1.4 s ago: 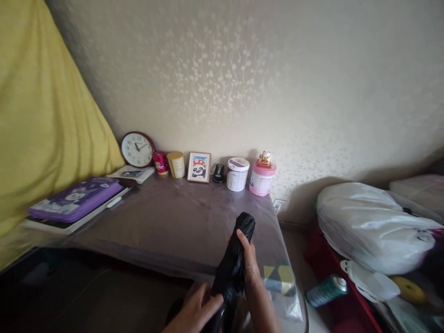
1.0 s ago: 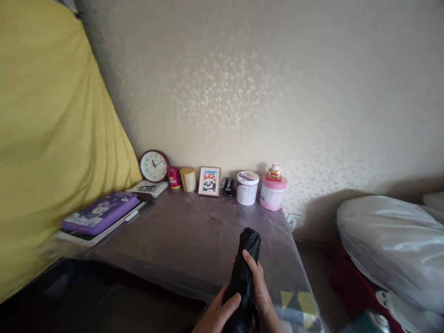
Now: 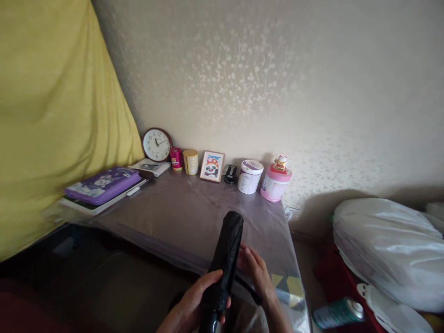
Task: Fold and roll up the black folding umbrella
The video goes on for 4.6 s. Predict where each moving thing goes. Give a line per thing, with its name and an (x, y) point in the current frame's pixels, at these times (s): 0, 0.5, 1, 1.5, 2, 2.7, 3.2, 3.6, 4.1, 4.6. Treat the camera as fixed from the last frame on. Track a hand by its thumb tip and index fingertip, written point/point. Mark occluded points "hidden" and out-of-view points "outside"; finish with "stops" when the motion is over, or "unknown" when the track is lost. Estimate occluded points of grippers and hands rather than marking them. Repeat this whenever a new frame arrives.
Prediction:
black folding umbrella: (223, 264) (218, 257) (216, 258) (215, 259) (218, 262) (218, 266) (218, 270) (218, 270) (222, 271) (225, 272)
left hand: (219, 269)/(229, 287) (211, 266)/(222, 286) (209, 268)/(219, 291) (208, 269)/(219, 289) (211, 267)/(221, 278) (219, 275)/(222, 271) (219, 279)/(221, 271) (221, 285)/(220, 271) (222, 285)/(227, 276) (229, 294)/(229, 271)
right hand: (246, 251)/(237, 247) (239, 280)/(235, 275) unknown

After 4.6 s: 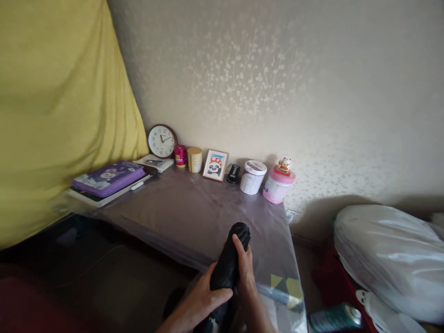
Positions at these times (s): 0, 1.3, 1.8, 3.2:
black folding umbrella: (226, 269) (227, 267) (227, 264) (226, 250)
left hand: (229, 291)/(230, 269) (228, 278)/(229, 278) (216, 254)/(230, 281) (198, 277)/(209, 252)
right hand: (235, 236)/(234, 238) (240, 232)/(235, 232) (242, 231)/(238, 234) (260, 248)/(255, 246)

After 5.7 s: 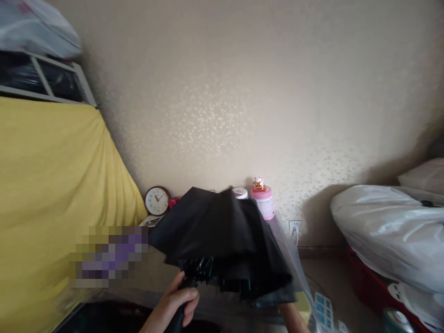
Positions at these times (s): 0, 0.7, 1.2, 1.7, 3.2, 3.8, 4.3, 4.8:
black folding umbrella: (219, 242) (224, 258) (226, 268) (229, 273) (233, 283) (230, 281) (232, 281) (236, 281)

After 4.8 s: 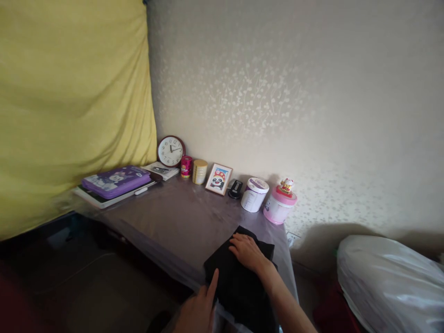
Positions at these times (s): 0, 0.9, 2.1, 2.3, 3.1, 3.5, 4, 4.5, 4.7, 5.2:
left hand: (206, 312)/(216, 272) (212, 307)/(214, 271) (215, 305)/(218, 267) (211, 308)/(225, 275) (210, 309)/(219, 274) stops
right hand: (231, 246)/(229, 243) (271, 277)/(260, 275) (226, 242)/(220, 241) (225, 242)/(220, 242) (244, 233)/(241, 228) (239, 240)/(235, 238) (283, 274)/(275, 264) (274, 297)/(262, 294) (271, 285)/(264, 283) (239, 242)/(233, 239)

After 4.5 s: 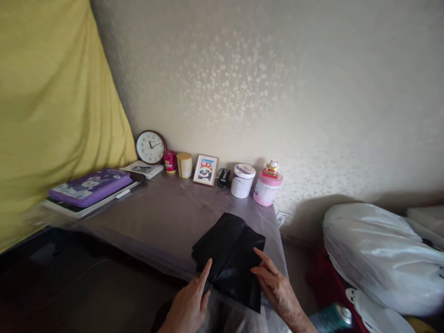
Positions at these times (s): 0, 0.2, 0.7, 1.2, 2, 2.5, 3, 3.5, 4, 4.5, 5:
left hand: (204, 291)/(209, 261) (205, 290)/(209, 260) (206, 291)/(209, 263) (205, 291)/(206, 261) (197, 296)/(215, 266) (203, 289)/(212, 269) (205, 287)/(211, 270) (205, 286)/(211, 271) (205, 288)/(210, 273) stops
right hand: (262, 273)/(252, 272) (258, 264)/(252, 262) (225, 229)/(220, 227) (214, 229)/(211, 229) (213, 229)/(209, 228) (229, 237)/(224, 233) (228, 231)/(223, 226) (237, 240)/(231, 235) (263, 254)/(260, 252) (263, 243)/(260, 240) (257, 246)/(255, 249)

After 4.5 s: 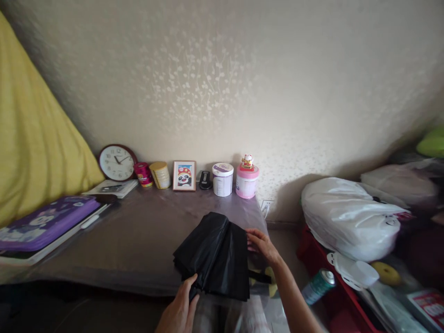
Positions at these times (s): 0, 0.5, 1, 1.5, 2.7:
left hand: (194, 295)/(197, 278) (194, 295)/(197, 278) (195, 295)/(199, 277) (191, 297)/(195, 268) (192, 295)/(198, 269)
right hand: (247, 234)/(245, 233) (242, 239)/(241, 242) (225, 228)/(224, 225) (208, 224)/(217, 218) (220, 213)/(221, 216)

